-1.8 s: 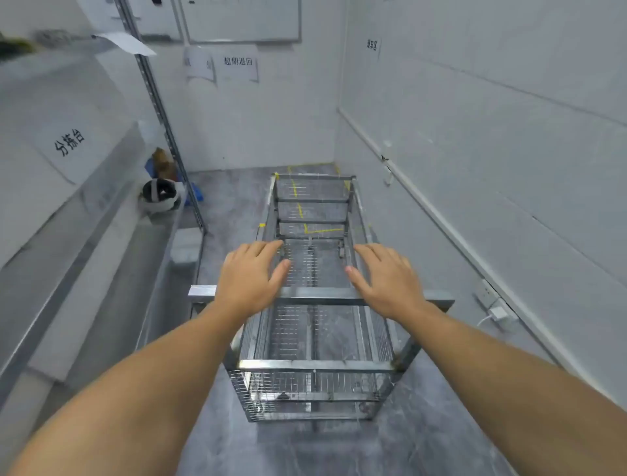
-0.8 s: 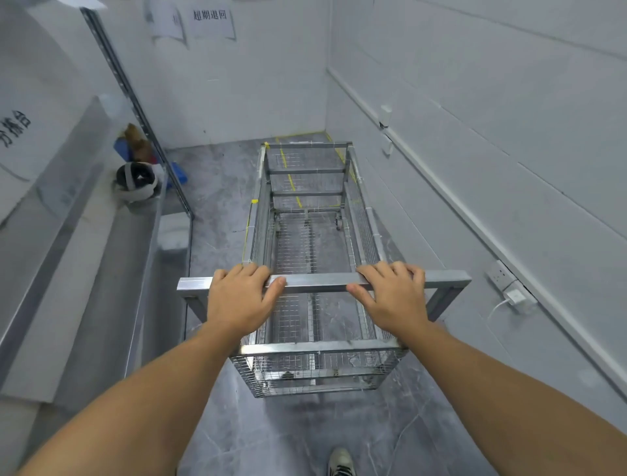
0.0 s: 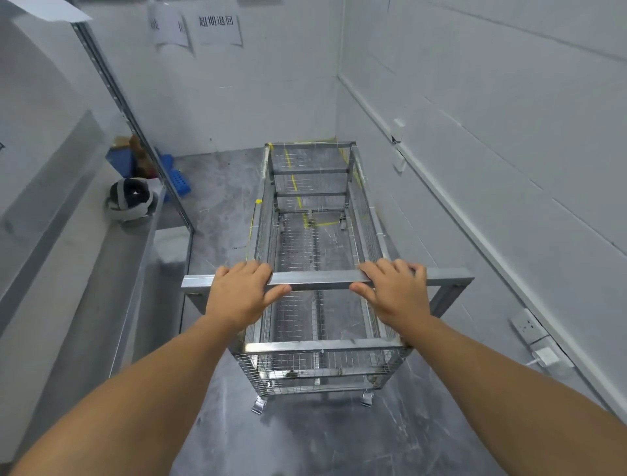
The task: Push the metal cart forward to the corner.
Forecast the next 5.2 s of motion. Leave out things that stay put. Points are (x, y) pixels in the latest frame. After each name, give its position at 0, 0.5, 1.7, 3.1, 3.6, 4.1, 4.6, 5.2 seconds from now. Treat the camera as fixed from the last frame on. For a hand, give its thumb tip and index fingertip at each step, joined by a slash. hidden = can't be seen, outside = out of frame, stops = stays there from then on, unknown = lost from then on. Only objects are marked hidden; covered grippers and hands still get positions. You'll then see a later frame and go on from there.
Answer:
metal wire cage cart: (313, 263) (302, 202) (294, 111) (298, 66) (301, 66) (296, 67) stops
left hand: (288, 285)/(264, 285) (276, 218)/(256, 222) (276, 121)/(264, 126) (286, 71)/(277, 78) (290, 65)/(281, 78) (286, 67)/(278, 81) stops
right hand: (353, 281)/(363, 275) (328, 218)/(344, 218) (309, 122)/(320, 128) (311, 75)/(318, 80) (313, 73)/(320, 78) (309, 72)/(317, 78) stops

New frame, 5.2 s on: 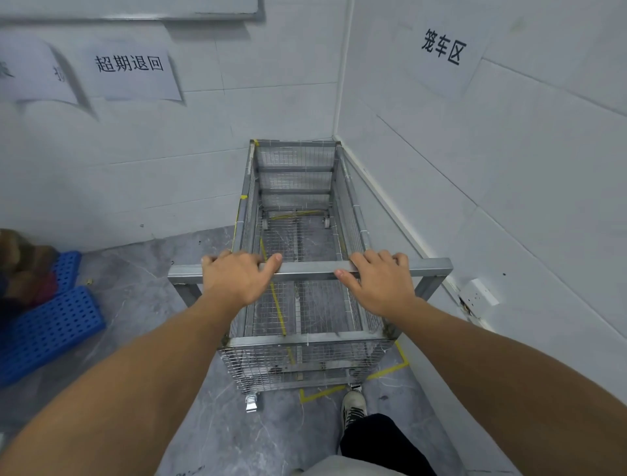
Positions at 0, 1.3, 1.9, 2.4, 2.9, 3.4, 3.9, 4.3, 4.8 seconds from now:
left hand: (279, 254)/(258, 279) (282, 278)/(255, 273) stops

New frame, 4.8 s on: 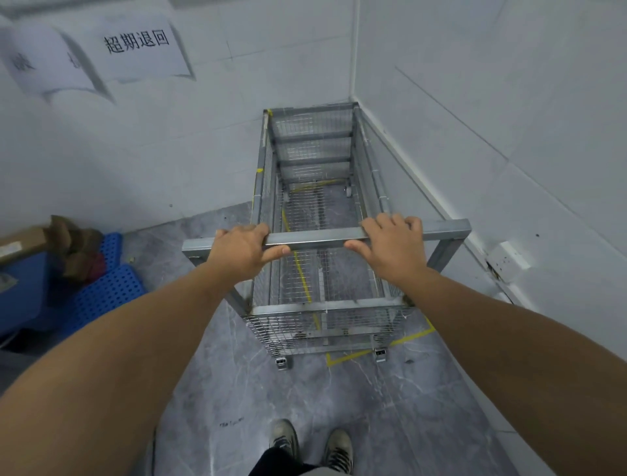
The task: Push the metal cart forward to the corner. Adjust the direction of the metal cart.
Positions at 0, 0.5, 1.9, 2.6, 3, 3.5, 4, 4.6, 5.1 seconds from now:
metal wire cage cart: (319, 230) (302, 233) (267, 228) (293, 220) (270, 212) (242, 201) (252, 189) (267, 190) (299, 183)
left hand: (287, 246)/(263, 243) (257, 246)/(247, 243) (230, 239)/(237, 228) (289, 240)/(296, 229) (272, 250)/(290, 232) (253, 251)/(281, 231) (259, 251)/(292, 232) (284, 253)/(318, 233) (338, 244)/(363, 222)
right hand: (348, 238)/(367, 231) (343, 238)/(364, 225) (330, 226)/(384, 222) (396, 208)/(445, 206) (361, 216)/(399, 223) (309, 231)/(355, 236) (323, 230)/(366, 235) (353, 226)/(396, 231) (399, 209)/(438, 213)

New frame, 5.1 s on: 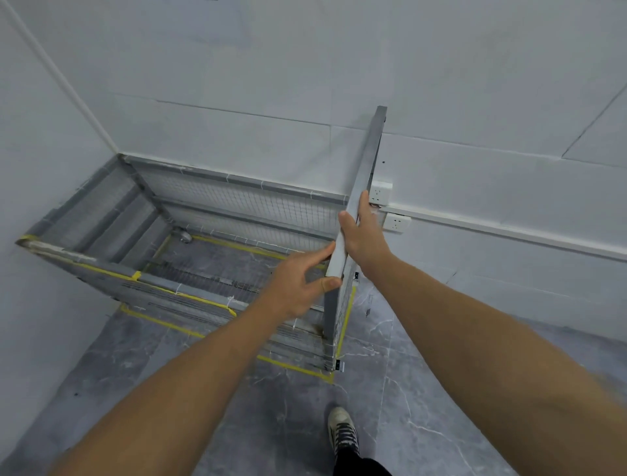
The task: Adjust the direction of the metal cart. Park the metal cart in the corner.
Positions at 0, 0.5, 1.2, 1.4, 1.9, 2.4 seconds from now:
metal wire cage cart: (230, 265) (237, 274) (311, 248) (323, 239) (339, 223) (341, 193)
left hand: (340, 278)/(331, 242) (341, 280)/(338, 242) (359, 237)/(343, 216) (358, 226)/(340, 222) (365, 204)/(344, 217) (349, 196)/(325, 207)
right hand: (342, 209)/(365, 189) (345, 214)/(365, 191) (373, 188)/(364, 169) (377, 182)/(364, 171) (368, 175)/(346, 159) (363, 165)/(335, 159)

